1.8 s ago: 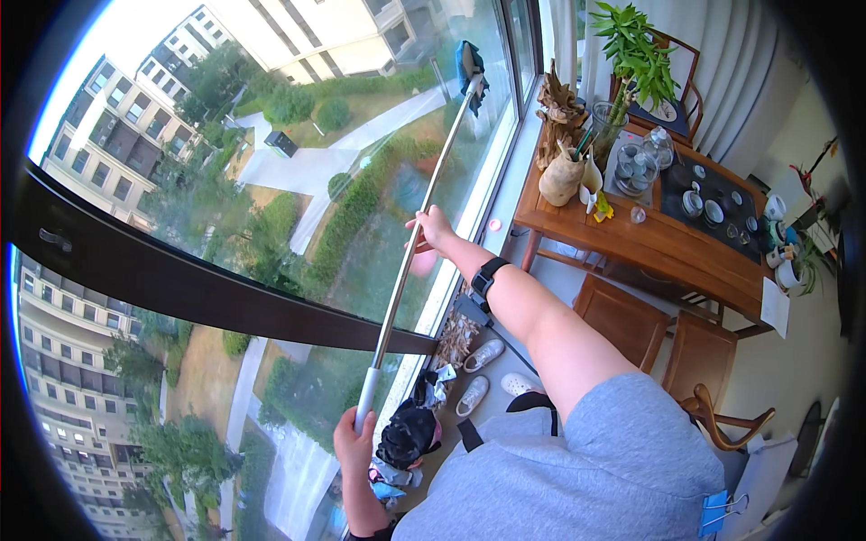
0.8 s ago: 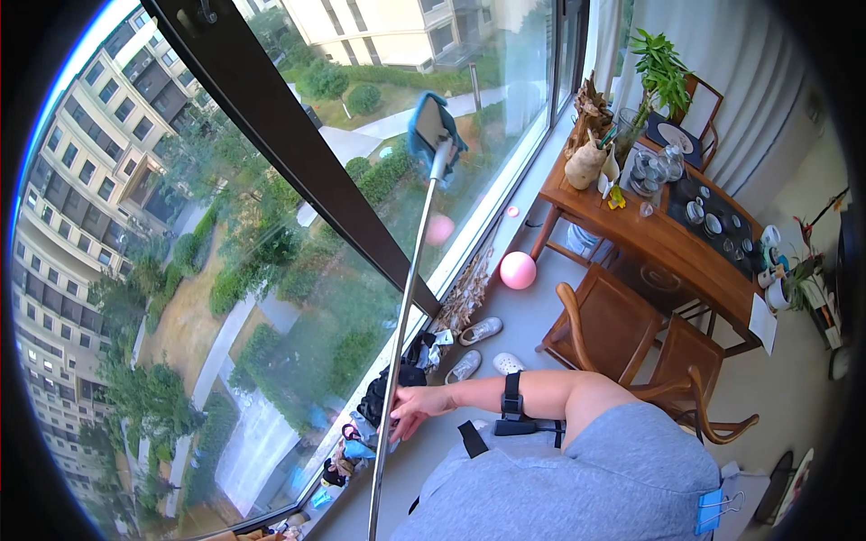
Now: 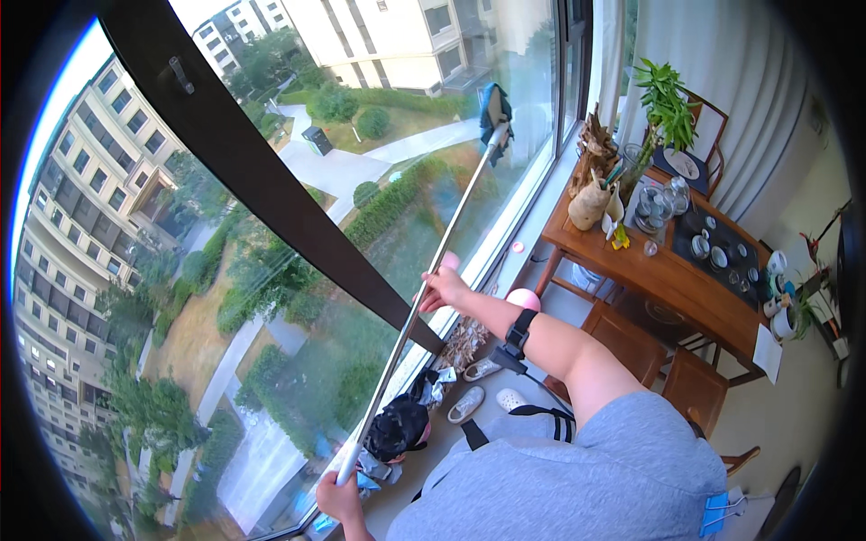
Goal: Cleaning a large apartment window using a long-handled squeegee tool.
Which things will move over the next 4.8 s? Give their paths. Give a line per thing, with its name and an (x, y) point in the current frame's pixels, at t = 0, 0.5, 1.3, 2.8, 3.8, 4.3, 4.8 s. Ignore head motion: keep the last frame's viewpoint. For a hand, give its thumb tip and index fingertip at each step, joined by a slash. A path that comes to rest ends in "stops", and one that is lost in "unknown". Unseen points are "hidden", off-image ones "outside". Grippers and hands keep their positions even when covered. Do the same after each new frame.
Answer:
long-handled window squeegee with blue cloth head: (441, 254) (464, 225) (418, 358) (331, 364) (406, 376) (446, 348) (481, 271)
left hand: (352, 474)/(342, 480) (373, 432)/(356, 438) outside outside outside outside (421, 407)/(407, 421)
right hand: (425, 273)/(424, 286) (464, 215)/(471, 215) (408, 394)/(408, 395) (312, 417)/(318, 414) (399, 388)/(395, 398) (436, 363)/(433, 367) (474, 278)/(474, 280)

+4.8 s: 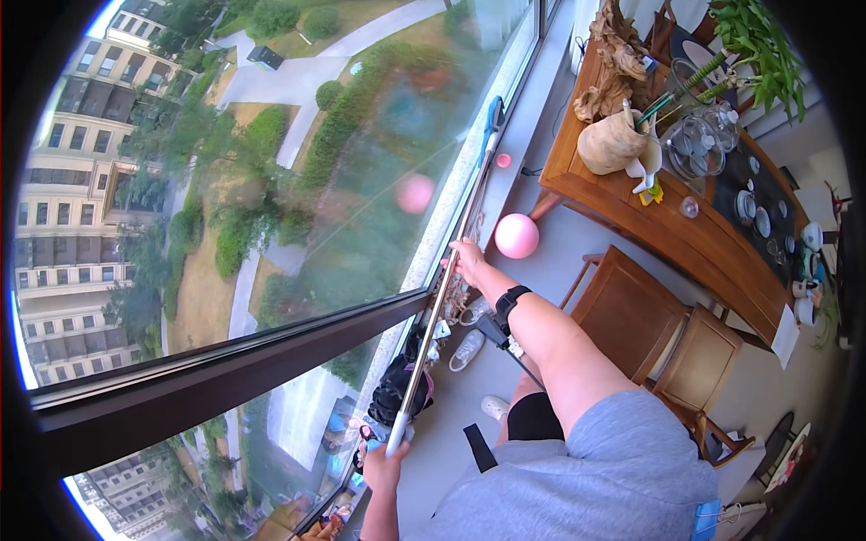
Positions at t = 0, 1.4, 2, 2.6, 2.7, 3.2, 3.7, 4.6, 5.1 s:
long-handled window squeegee with blue cloth head: (456, 246) (426, 414) (443, 325) (426, 296) (421, 312) (397, 357) (378, 344) (196, 421) hidden
left hand: (407, 447)/(397, 457) (406, 539)/(402, 536) (410, 515)/(409, 520) (386, 506)/(380, 506) (388, 515)/(379, 511) (412, 511)/(408, 506) (409, 511)/(403, 499) (423, 499)/(427, 487) (365, 540)/(383, 535)
right hand: (449, 245)/(451, 244) (418, 456)/(420, 453) (423, 355)/(421, 365) (411, 313)/(411, 332) (402, 357)/(404, 373) (394, 477)/(398, 473) (359, 317)/(377, 333) outside/(296, 538) unknown

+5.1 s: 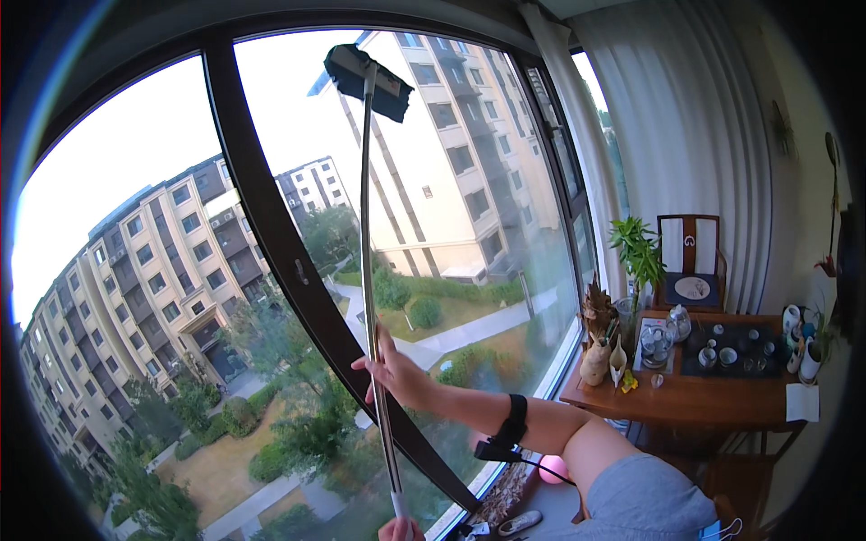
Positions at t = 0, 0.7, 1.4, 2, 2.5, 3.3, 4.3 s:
long-handled window squeegee with blue cloth head: (369, 318) (423, 277) (434, 402) (326, 457) (271, 461) (261, 390) (114, 468)
left hand: (398, 516)/(411, 528) (409, 451)/(406, 455) outside outside outside (429, 534)/outside unknown
right hand: (371, 366)/(381, 320) (424, 283)/(425, 275) (433, 416)/(430, 421) outside/(301, 537) outside/(283, 525) (278, 443)/(269, 414) (129, 480)/(121, 458)

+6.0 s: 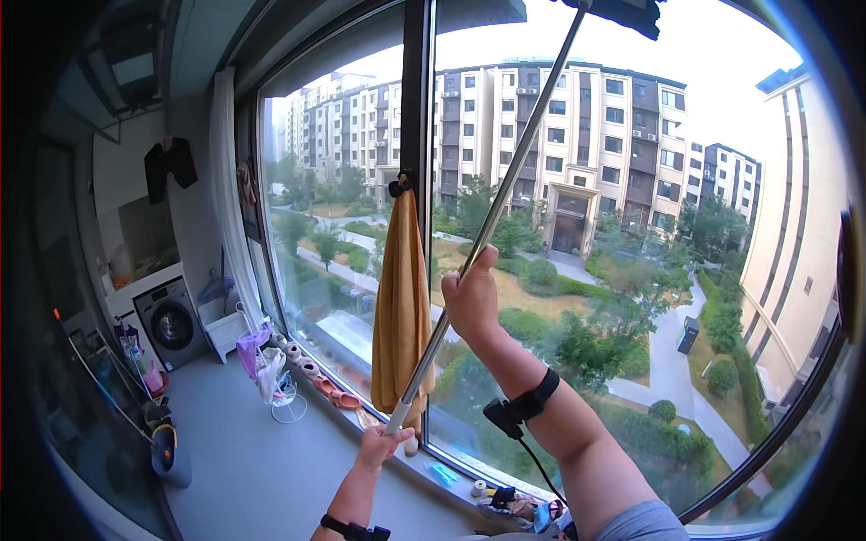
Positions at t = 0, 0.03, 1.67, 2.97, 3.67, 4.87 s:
long-handled window squeegee with blue cloth head: (489, 227) (484, 226) (384, 348) (451, 209) (464, 368) (610, 206)
left hand: (412, 432)/(399, 442) (406, 429)/(394, 440) (347, 519)/(338, 523) (404, 456)/(385, 466) (360, 534)/(359, 523) (481, 459)/(463, 474)
right hand: (456, 274)/(478, 260) (452, 271)/(474, 258) (350, 424)/(371, 412) (451, 170)/(451, 174) (418, 432)/(417, 429) (614, 154)/(614, 163)

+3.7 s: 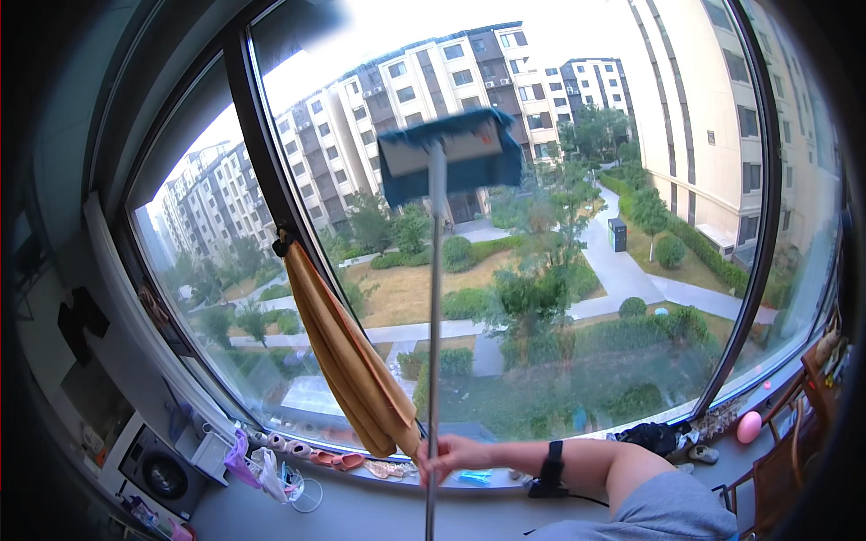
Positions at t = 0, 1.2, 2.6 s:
long-handled window squeegee with blue cloth head: (434, 379) (497, 162) (515, 245)
left hand: outside (500, 456)/(492, 478) (483, 509)/(480, 518)
right hand: (428, 465)/(425, 462) (480, 108)/(484, 117) (521, 280)/(524, 273)

